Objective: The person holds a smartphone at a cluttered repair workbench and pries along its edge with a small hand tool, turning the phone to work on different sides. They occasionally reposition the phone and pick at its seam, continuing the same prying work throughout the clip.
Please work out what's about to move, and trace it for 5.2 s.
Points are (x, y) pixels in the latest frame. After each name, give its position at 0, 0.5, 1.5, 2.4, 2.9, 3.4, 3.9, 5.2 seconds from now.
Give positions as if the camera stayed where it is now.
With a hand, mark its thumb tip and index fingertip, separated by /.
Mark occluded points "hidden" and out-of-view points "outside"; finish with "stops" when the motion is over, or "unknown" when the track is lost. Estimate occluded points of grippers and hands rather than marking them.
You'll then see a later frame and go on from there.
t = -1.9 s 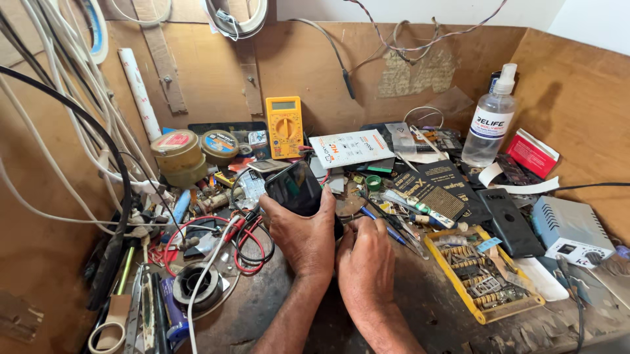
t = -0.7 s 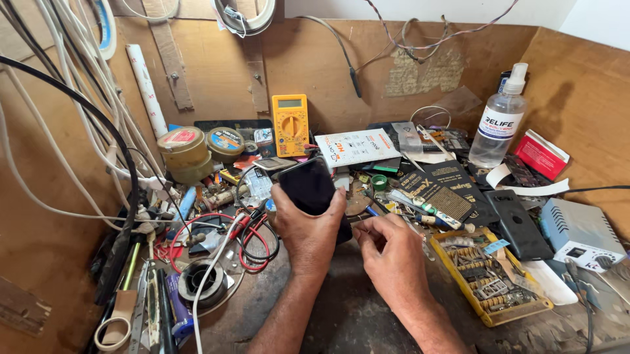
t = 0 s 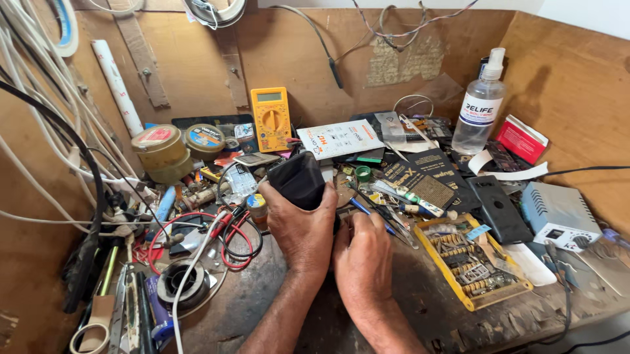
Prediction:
small metal ejector pin: hidden hidden (339, 223) (331, 219) (330, 221) (331, 219) (337, 215) (344, 205)
left hand: (331, 183)/(285, 183) (318, 183)/(271, 188) (305, 178)/(289, 146) (304, 174)/(292, 150) (309, 177)/(296, 149) (308, 175)/(307, 167) (315, 174)/(309, 170) (320, 173)/(304, 172)
right hand: (345, 224)/(350, 227) (357, 217)/(360, 219) (347, 224)/(349, 222) (341, 219)/(343, 215) (339, 219)/(340, 215) (340, 218)/(336, 213) (339, 214)/(340, 217) (352, 207)/(351, 208)

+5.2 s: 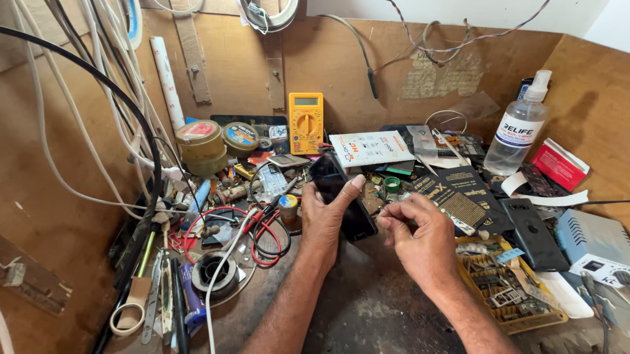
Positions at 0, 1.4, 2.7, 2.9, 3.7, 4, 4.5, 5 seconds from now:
small metal ejector pin: (376, 215) (381, 212) hidden hidden hidden hidden (395, 234) hidden
left hand: (356, 181)/(337, 178) (368, 183)/(352, 185) (368, 189)/(314, 184) (370, 192)/(321, 186) (381, 204)/(333, 186) (380, 203)/(333, 185) (365, 203)/(320, 183) (363, 193)/(320, 181)
right hand: (384, 219)/(382, 219) (381, 224)/(380, 228) (387, 232)/(388, 232) (380, 236)/(385, 238) (379, 248)/(393, 254) (378, 247)/(392, 252) (403, 232)/(403, 232) (370, 231)/(370, 242)

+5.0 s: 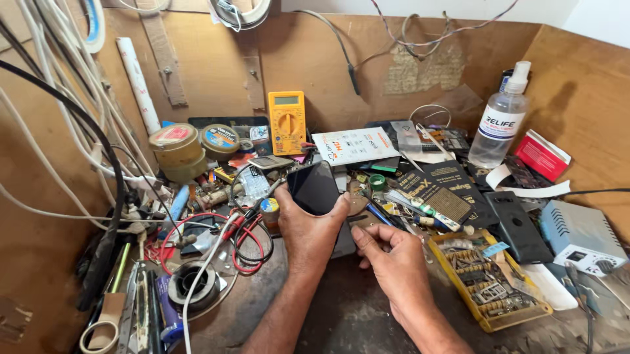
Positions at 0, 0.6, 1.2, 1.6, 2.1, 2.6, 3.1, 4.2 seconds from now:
black smartphone: (317, 197) (313, 199) (313, 202) (318, 202) (323, 204) (328, 209) (330, 200) (351, 201)
left hand: (344, 194)/(301, 184) (342, 198)/(294, 194) (341, 200)/(294, 193) (344, 201)/(294, 190) (350, 202)/(303, 185) (338, 195)/(334, 182) (352, 196)/(331, 168) (331, 185)/(342, 186)
right hand: (354, 233)/(355, 244) (359, 225)/(364, 238) (355, 231)/(356, 242) (362, 231)/(367, 245) (396, 223)/(399, 227) (404, 227)/(411, 224) (410, 214)/(420, 219) (373, 236)/(381, 222)

